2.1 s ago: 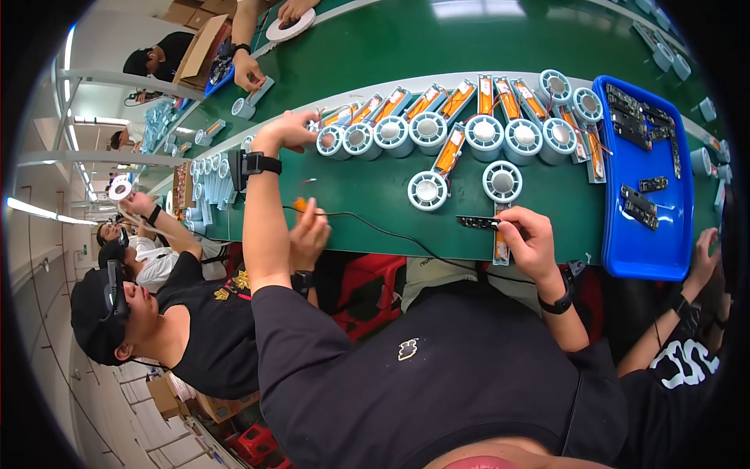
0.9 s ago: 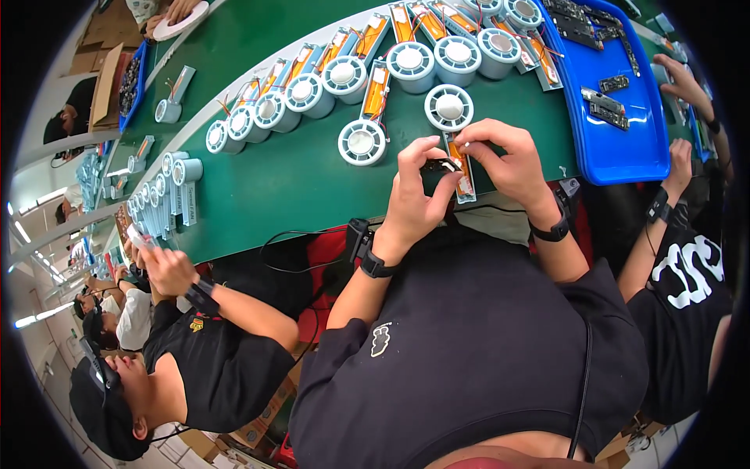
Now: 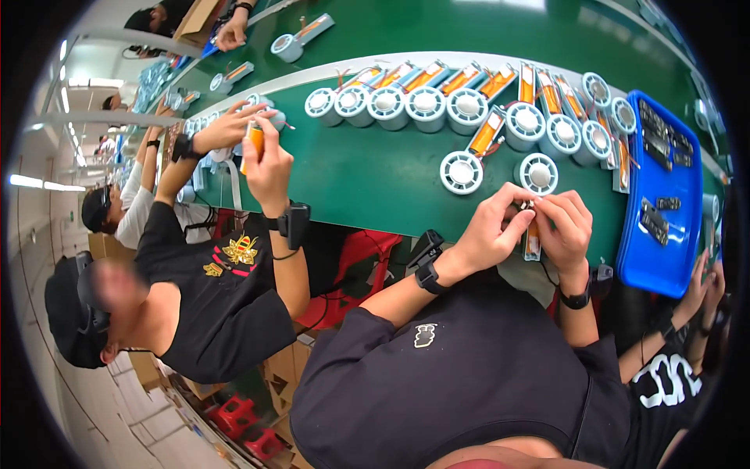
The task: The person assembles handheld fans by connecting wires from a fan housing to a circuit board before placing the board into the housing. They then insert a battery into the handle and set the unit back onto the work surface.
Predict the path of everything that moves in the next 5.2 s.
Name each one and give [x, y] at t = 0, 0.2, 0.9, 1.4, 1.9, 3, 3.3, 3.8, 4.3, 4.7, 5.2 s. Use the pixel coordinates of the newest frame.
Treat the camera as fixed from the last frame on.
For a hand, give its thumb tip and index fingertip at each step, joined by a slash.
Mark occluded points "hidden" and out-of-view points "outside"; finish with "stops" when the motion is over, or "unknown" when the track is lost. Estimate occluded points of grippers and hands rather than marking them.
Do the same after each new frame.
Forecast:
black circuit board: [519, 209] [516, 206] [519, 210] [515, 214] hidden [568, 216] [564, 212] [557, 205] [560, 214] stops
light blue fan housing with orange battery: [537, 185] [537, 185] [537, 185] [537, 185] [537, 171] [549, 181] [539, 170] [535, 164] [534, 168] [536, 164] [544, 187]
left hand: [529, 212]/[532, 195] [530, 211]/[531, 197] [534, 217]/[535, 210] [532, 217]/[530, 205] [553, 236]/[564, 208] [561, 195]/[561, 189] [539, 190]/[540, 186] [539, 181]/[539, 177] [535, 185]/[536, 182] [540, 194]/[538, 188] [542, 198]/[539, 195]
right hand: [535, 206]/[538, 199] [536, 205]/[539, 200] [540, 204]/[549, 208] [541, 211]/[549, 215] [559, 233]/[563, 233] [568, 205]/[565, 203] [555, 201]/[550, 194] [556, 192]/[551, 186] [554, 195]/[555, 184] [555, 195]/[558, 185] [562, 209]/[565, 200]

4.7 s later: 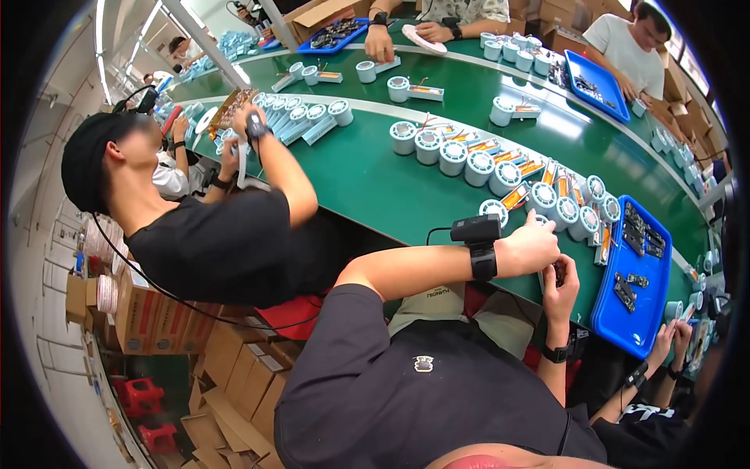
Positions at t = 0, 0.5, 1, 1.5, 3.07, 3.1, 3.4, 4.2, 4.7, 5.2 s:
black circuit board: [559, 272] [559, 267] [559, 262] [557, 260] [566, 128] [567, 129] [579, 128] [579, 128] hidden hidden
light blue fan housing with orange battery: [543, 232] [549, 242] [555, 232] [553, 232] [559, 116] [560, 118] [570, 119] stops
light blue fan housing with orange battery: [408, 90] [408, 90] [408, 90] [408, 90] [408, 90] [408, 90] [517, 113] hidden hidden hidden
left hand: [538, 261]/[537, 257] [541, 260]/[539, 257] [531, 258]/[547, 244] [535, 258]/[534, 255] [548, 127]/[550, 124] [547, 129]/[550, 125] [501, 122]/[515, 103] [631, 195]/[628, 175] [615, 210]/[626, 200] [617, 198]/[633, 190]
right hand: [549, 264]/[553, 257] [552, 276]/[556, 270] [546, 271]/[554, 259] [543, 274]/[551, 257] [548, 273]/[550, 267] [548, 273]/[550, 267] [548, 273]/[550, 267] [546, 283]/[546, 277] [550, 278]/[550, 275] [544, 274]/[544, 270]

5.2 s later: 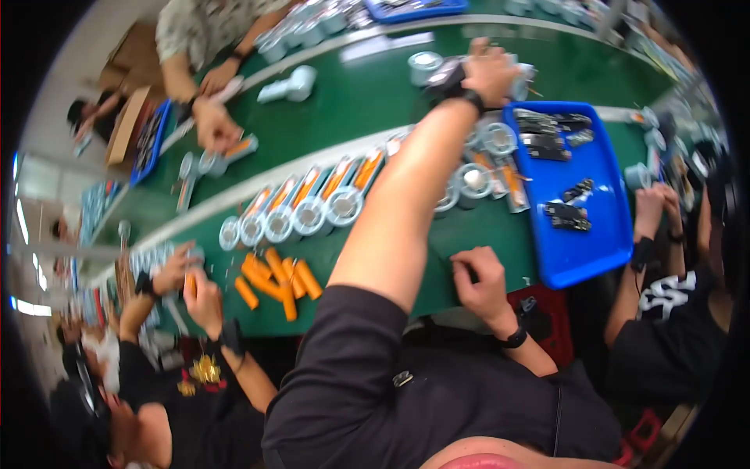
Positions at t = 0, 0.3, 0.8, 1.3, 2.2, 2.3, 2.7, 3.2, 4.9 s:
light blue fan housing with orange battery: [520, 80] [535, 82] [550, 81] [559, 55] [204, 197] [215, 203] [208, 226] stops
light blue fan housing with orange battery: hidden hidden hidden [561, 42] [207, 202] [218, 208] [226, 220] [223, 226] [223, 226]
left hand: [511, 101]/[525, 81] [528, 101]/[530, 75] [533, 107]/[545, 83] [553, 83]/[557, 48] [223, 217]/[199, 185] [228, 225]/[208, 191] [236, 243]/[234, 205] [304, 252]/[300, 230] [468, 247]/[463, 251]
right hand: [464, 262]/[461, 260] [463, 267]/[461, 263] [462, 266]/[460, 263] [467, 257]/[464, 253] [471, 249]/[468, 245] [472, 249]/[469, 245] [478, 247]/[473, 245] [472, 247]/[470, 244] [581, 145]/[582, 131]

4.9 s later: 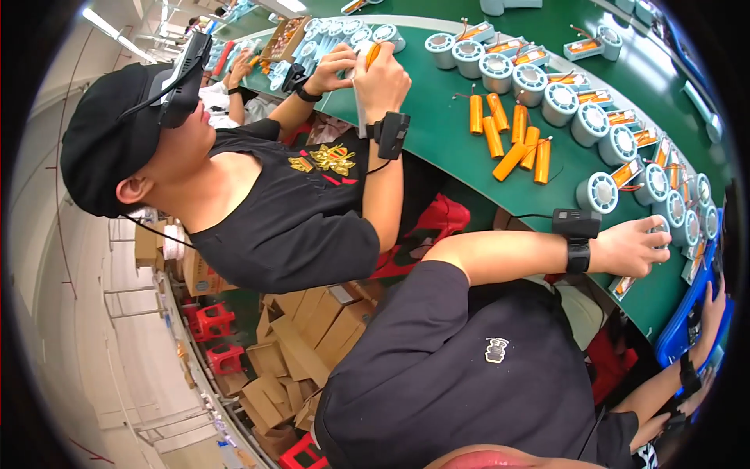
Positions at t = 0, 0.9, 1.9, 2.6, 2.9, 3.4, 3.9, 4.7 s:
black circuit board: hidden [599, 298] [613, 271] [611, 263] [610, 250] [622, 247] [631, 244] [629, 249]
left hand: [641, 263]/[636, 262] [588, 316]/[610, 300] [607, 270]/[632, 269] [614, 270]/[628, 270] [622, 259]/[627, 247] [624, 245]/[630, 248] [626, 249]/[635, 240] [634, 257]/[637, 246]
right hand: [714, 287]/[721, 279] [638, 305]/[648, 289] [611, 292]/[619, 284] [638, 268]/[643, 261] [634, 259]/[641, 251] [625, 264]/[630, 256] [631, 264]/[633, 255] [640, 258]/[642, 248]

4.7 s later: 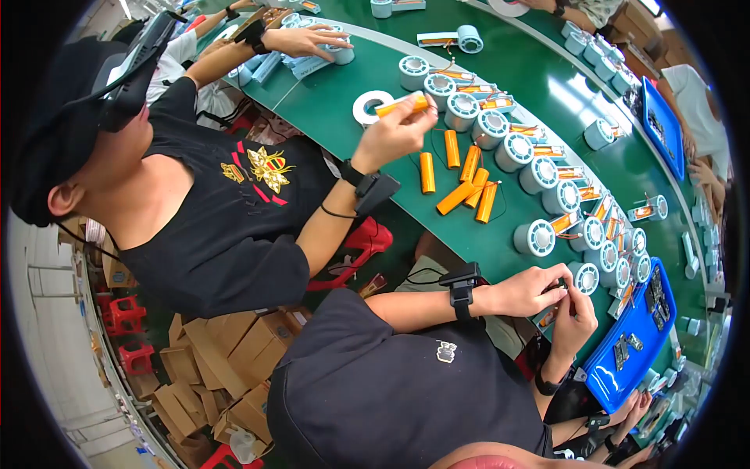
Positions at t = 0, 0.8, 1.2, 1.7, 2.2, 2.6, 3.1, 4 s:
black circuit board: [558, 285] [551, 291] [550, 292] [546, 284] [544, 287] [542, 278] [545, 285] [561, 303]
left hand: [563, 293]/[567, 283] [561, 297]/[566, 286] [559, 299]/[563, 291] [547, 297]/[551, 294] [545, 296]/[556, 288] [548, 286]/[559, 269] [552, 295]/[565, 274] [558, 314]/[574, 300]
right hand: [568, 293]/[571, 284] [566, 295]/[570, 290] [565, 295]/[570, 295] [559, 288]/[570, 292] [556, 301]/[567, 303] [562, 311]/[578, 303] [567, 301]/[573, 296] [576, 307]/[575, 295]

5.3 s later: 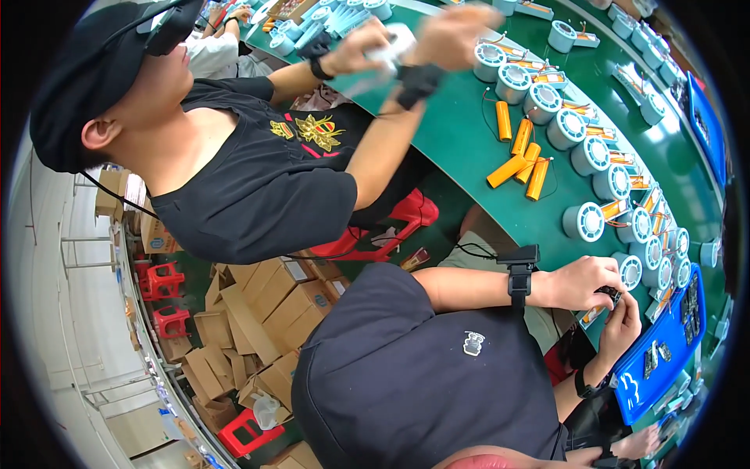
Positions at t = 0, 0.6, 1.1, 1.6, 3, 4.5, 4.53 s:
black circuit board: [609, 294] [614, 299] hidden hidden [595, 284] [619, 241] [620, 240]
left hand: [606, 308]/[622, 291] [608, 305]/[620, 293] [611, 304]/[620, 294] [608, 302]/[619, 290] [588, 292]/[609, 282] [606, 289]/[613, 279] [606, 291]/[614, 281]
right hand: [621, 299]/[619, 292] [618, 303]/[618, 291] [617, 300]/[616, 291] [616, 297]/[614, 288] [600, 296]/[604, 290] [612, 290]/[614, 281] [612, 291]/[614, 281]

